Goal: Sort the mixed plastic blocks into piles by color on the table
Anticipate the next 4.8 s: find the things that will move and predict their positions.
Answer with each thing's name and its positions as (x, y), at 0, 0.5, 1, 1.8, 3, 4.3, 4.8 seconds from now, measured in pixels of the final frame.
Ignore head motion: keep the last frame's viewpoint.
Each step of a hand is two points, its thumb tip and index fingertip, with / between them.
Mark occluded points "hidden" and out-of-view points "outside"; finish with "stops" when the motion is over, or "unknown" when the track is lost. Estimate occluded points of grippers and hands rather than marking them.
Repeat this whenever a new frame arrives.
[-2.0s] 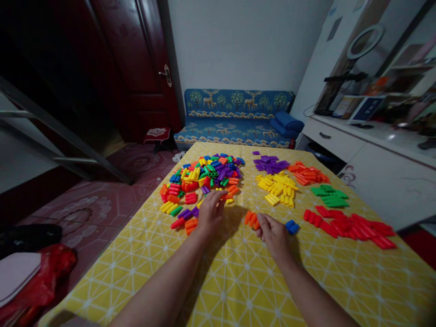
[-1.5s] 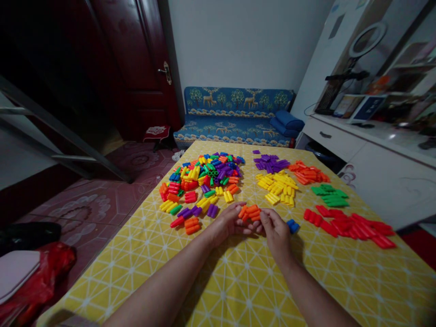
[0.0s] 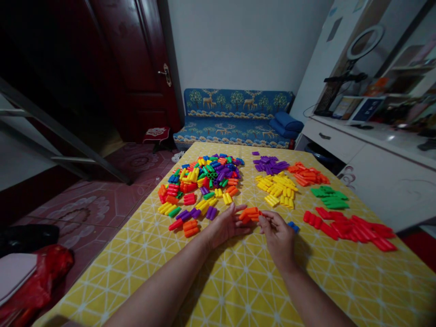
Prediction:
orange ribbed block: (253, 215) (252, 220) (243, 217) stops
orange ribbed block: (245, 215) (248, 214) (248, 218) (254, 217) (252, 218) (261, 212) (253, 215)
left hand: (235, 203)/(248, 208) (246, 228)/(250, 209) (247, 224)/(248, 207) stops
right hand: (261, 216)/(260, 214) (260, 215)/(258, 214) (248, 225)/(250, 210) (253, 223)/(254, 210) (251, 224)/(250, 208) (258, 219)/(263, 203) (254, 221)/(255, 205)

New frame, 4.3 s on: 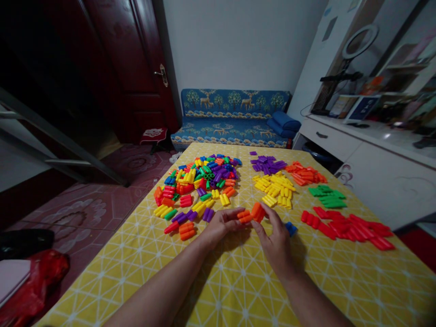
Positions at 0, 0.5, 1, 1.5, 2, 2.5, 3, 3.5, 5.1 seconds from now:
orange ribbed block: (258, 213) (250, 216) (247, 218) (258, 214) (258, 215) (246, 218) (245, 219) (252, 217) hidden
left hand: (246, 224)/(247, 211) (247, 224)/(248, 211) (248, 226)/(251, 213) (248, 226)/(247, 211) (246, 227)/(247, 211) (247, 226)/(250, 214) (247, 225)/(250, 211) (248, 225)/(250, 215) (245, 215)/(245, 210)
right hand: (255, 220)/(260, 204) (251, 222)/(251, 206) (250, 224)/(245, 208) (255, 221)/(260, 203) (257, 223)/(260, 203) (251, 224)/(245, 206) (253, 226)/(242, 207) (253, 221)/(247, 210) unknown

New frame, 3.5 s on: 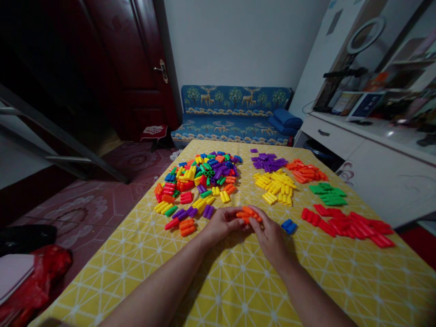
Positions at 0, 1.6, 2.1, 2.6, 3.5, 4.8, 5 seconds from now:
yellow ribbed block: (225, 196) (225, 196) (225, 196) (226, 196) (238, 218) (244, 219) (245, 217)
yellow ribbed block: (216, 191) (216, 191) (216, 191) (216, 191) hidden (225, 193) (229, 199)
left hand: (248, 221)/(250, 212) (245, 212)/(245, 207) (236, 212)/(243, 209) (231, 209)/(234, 204) (224, 207)/(229, 191) (225, 202)/(228, 196) (225, 202)/(231, 201)

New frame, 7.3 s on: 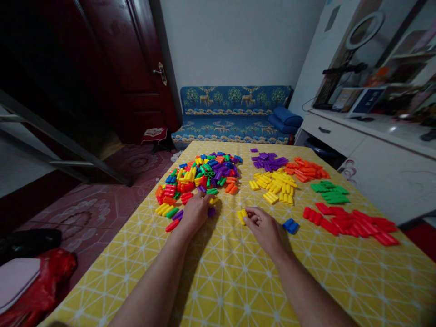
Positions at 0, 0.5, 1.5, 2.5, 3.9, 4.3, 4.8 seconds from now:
yellow ribbed block: (243, 216) (243, 215) (243, 214) (251, 208) (260, 208) (249, 172) (249, 172)
yellow ribbed block: (213, 202) (215, 186) (258, 208) (260, 215) (260, 225) (260, 225) (258, 218)
yellow ribbed block: hidden (201, 180) hidden (224, 209) (227, 210) (230, 205) (231, 203)
left hand: (209, 203)/(214, 197) (213, 194)/(219, 188) (225, 205)/(231, 202) (216, 191)/(232, 196) (231, 215)/(235, 197) (237, 207)/(237, 200) (237, 203)/(238, 209)
right hand: (246, 217)/(243, 210) (246, 217)/(244, 209) (257, 211)/(254, 201) (249, 211)/(252, 203) (265, 207)/(263, 202) (264, 203)/(267, 195) (255, 221)/(252, 211)

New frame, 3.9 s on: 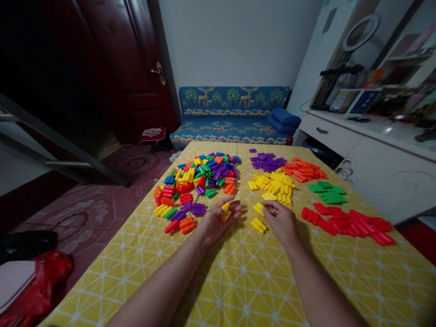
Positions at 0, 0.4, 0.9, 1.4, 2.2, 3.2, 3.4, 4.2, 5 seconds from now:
yellow ribbed block: (259, 209) (247, 173) (247, 173) (247, 173) (247, 173) hidden hidden hidden hidden
yellow ribbed block: (259, 225) (259, 225) (256, 219) (255, 214) (245, 217) hidden hidden hidden hidden
yellow ribbed block: (225, 211) (228, 206) (229, 204) (229, 204) (247, 209) hidden hidden hidden hidden
red ribbed block: (186, 199) (186, 199) (186, 199) (186, 199) (186, 199) (186, 199) (186, 199) (191, 193) (239, 200)
left hand: (229, 216)/(234, 198) (236, 208)/(236, 201) (235, 203)/(236, 210) (235, 204)/(233, 207) (242, 209)/(243, 211) (237, 211)/(242, 211) (237, 212)/(242, 214) (193, 199)/(190, 187) (242, 216)/(245, 213)
right hand: (263, 207)/(261, 203) (263, 204)/(266, 196) (253, 221)/(251, 212) (258, 210)/(255, 206) (249, 211)/(247, 205) (243, 190)/(241, 188) (243, 209)/(236, 209) (240, 217)/(236, 214) (243, 207)/(243, 204)

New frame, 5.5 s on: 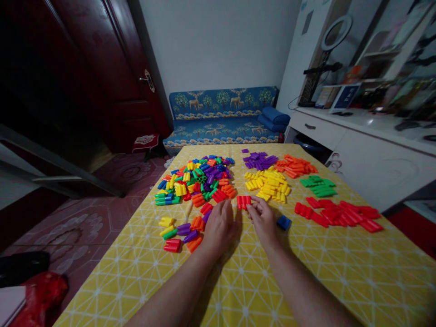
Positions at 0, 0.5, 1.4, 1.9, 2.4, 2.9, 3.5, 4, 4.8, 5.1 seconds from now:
red ribbed block: (244, 202) (242, 206) (299, 209) stops
red ribbed block: (219, 196) (219, 196) (218, 197) (224, 210) (217, 206) (233, 210) (250, 205) hidden hidden (249, 207)
orange ribbed block: (230, 192) (230, 192) (230, 192) (233, 213) (235, 213) (235, 213) (235, 213) (233, 214) (234, 206) (249, 196)
left hand: (236, 220)/(234, 201) (235, 218)/(235, 198) (224, 213)/(227, 199) (223, 213)/(226, 207) (216, 202)/(219, 196) (228, 208)/(227, 198) (229, 220)/(227, 228) (228, 219)/(230, 204) (234, 211)/(231, 205) (234, 213)/(234, 206)
right hand: (248, 204)/(249, 199) (246, 207)/(243, 199) (239, 207)/(233, 191) (236, 215)/(227, 205) (237, 209)/(235, 199) (235, 213)/(229, 204) (250, 204)/(249, 198) (236, 218)/(228, 206) (234, 209)/(234, 200) (249, 198)/(250, 190)

